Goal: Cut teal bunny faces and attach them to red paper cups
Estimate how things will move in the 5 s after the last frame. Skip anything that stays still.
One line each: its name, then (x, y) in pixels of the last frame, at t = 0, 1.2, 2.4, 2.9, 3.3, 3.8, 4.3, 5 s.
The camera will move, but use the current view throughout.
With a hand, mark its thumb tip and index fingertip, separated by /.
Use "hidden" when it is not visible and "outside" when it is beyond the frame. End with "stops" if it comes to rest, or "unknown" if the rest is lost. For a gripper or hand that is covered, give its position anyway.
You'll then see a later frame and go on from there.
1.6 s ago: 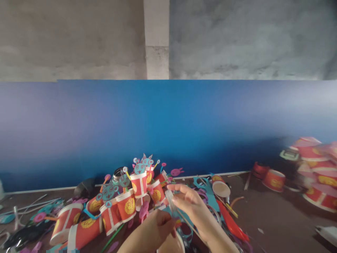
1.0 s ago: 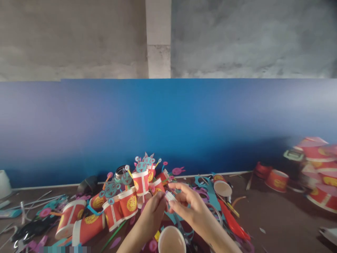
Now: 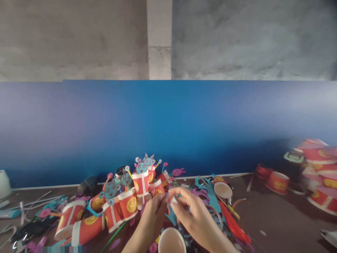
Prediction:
roll of clear tape: (174, 204) (174, 202) (176, 201) (172, 203) (164, 210) (163, 216) (161, 214) (162, 224)
black-handled scissors: hidden hidden hidden hidden (184, 229) (188, 227) (190, 210) (183, 216)
left hand: (171, 195)/(168, 211) (169, 192)/(166, 204) (169, 194)/(170, 203) (164, 191)/(164, 203) (161, 197)/(161, 204) (161, 204)/(163, 207) (158, 203)/(164, 205) (164, 203)/(171, 213)
right hand: (171, 202)/(168, 197) (176, 205)/(168, 193) (174, 201)/(169, 192) (173, 207)/(167, 194) (193, 243)/(187, 235) (202, 252)/(194, 239) (202, 222)/(188, 212) (196, 222)/(180, 215)

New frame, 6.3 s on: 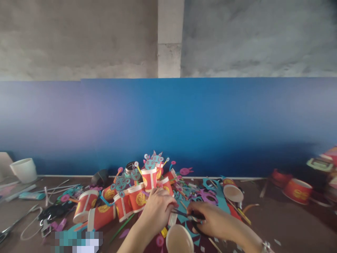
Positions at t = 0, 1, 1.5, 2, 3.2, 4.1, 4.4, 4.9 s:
bundle of purple, yellow and red straws: hidden hidden hidden (172, 192) (180, 204) (185, 196) (178, 193) (173, 194)
roll of clear tape: (172, 219) (171, 217) (179, 220) (179, 220) hidden hidden hidden hidden
black-handled scissors: hidden (191, 214) (194, 213) (195, 221) (198, 230) stops
left hand: (173, 202)/(178, 208) (172, 201)/(176, 206) (170, 198)/(175, 196) (179, 194)/(179, 198) (179, 194)/(180, 187) (169, 186)/(165, 178) (173, 187)/(176, 186) (173, 187)/(176, 186)

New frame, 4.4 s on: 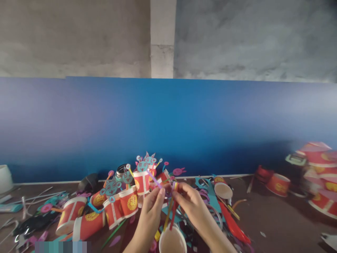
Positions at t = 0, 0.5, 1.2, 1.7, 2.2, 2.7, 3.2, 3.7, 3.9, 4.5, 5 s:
red paper cup: (173, 241) (173, 241) (173, 241) (173, 241) (173, 241) (173, 245) (166, 240) (170, 237) (179, 236) (175, 237) (175, 238)
bundle of purple, yellow and red straws: (171, 195) (166, 196) (166, 195) (171, 198) (172, 197) (182, 201) (175, 229) (177, 225) (177, 221) (171, 228) (168, 241)
left hand: (166, 189)/(169, 188) (165, 189)/(168, 187) (165, 187)/(168, 185) (170, 191)/(173, 186) (169, 189)/(174, 188) outside/(169, 206) outside/(160, 220) outside/(166, 216) outside/(172, 211) outside/(166, 213) outside/(169, 213)
right hand: (171, 191)/(168, 192) (171, 213)/(166, 203) (178, 203)/(175, 197) (173, 200)/(171, 199) (171, 195)/(172, 197) (183, 200)/(186, 197) (182, 229)/(178, 232) (185, 225)/(181, 225) (185, 222)/(181, 221) (185, 226)/(180, 228) (183, 236)/(179, 237)

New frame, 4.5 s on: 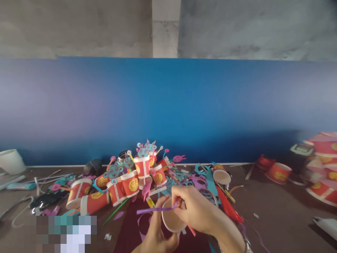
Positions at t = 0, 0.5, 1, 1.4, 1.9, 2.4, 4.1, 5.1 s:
red paper cup: (173, 215) (172, 216) (170, 215) (172, 214) (171, 215) (169, 215) hidden (164, 211)
bundle of purple, yellow and red straws: (170, 208) (166, 218) (166, 223) (167, 215) (167, 214) (162, 221) (158, 200) (164, 208)
left hand: (179, 231)/(166, 195) (179, 232)/(168, 195) (179, 228)/(169, 194) (179, 227)/(169, 195) (181, 230)/(172, 197) (182, 231)/(172, 197) unknown
right hand: (182, 207)/(178, 208) (180, 215)/(177, 216) (182, 218)/(177, 220) (185, 211)/(179, 213) (184, 209)/(177, 210) (177, 214)/(171, 215) (161, 201)/(155, 204) (173, 209)/(170, 218)

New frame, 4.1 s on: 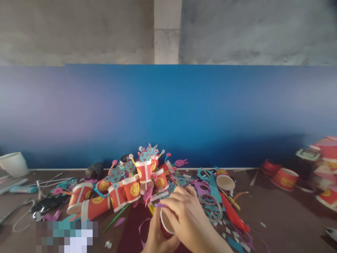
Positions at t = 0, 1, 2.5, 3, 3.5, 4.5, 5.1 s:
red paper cup: hidden (166, 218) (181, 221) (165, 213) (171, 220) hidden (163, 214)
bundle of purple, yellow and red straws: (160, 206) (166, 214) (165, 227) (164, 231) (171, 230) (158, 229) (165, 227)
right hand: (163, 206)/(157, 210) (175, 215)/(172, 224) (170, 197)/(165, 192) (176, 206)/(163, 213) (178, 216)/(171, 227) (164, 214)/(160, 226) (171, 208)/(164, 205)

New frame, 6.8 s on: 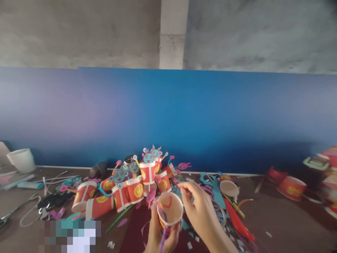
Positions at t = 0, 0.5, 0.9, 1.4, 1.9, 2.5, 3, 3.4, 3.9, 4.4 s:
red paper cup: (170, 215) (172, 216) (171, 219) (178, 224) (169, 218) (166, 220) (178, 227) (171, 218) (166, 208) (176, 198)
bundle of purple, yellow and red straws: (166, 217) (164, 212) (168, 208) (175, 213) (168, 209) (167, 206) (178, 216) (171, 212) (162, 200) (169, 186)
right hand: (183, 190)/(177, 190) (185, 205)/(180, 212) (191, 218)/(189, 222) (181, 205)/(179, 206) (182, 196)/(179, 194) (190, 209)/(189, 211) (180, 205)/(178, 205) (178, 206)/(175, 209) (176, 212)/(175, 185) (181, 198)/(175, 180)

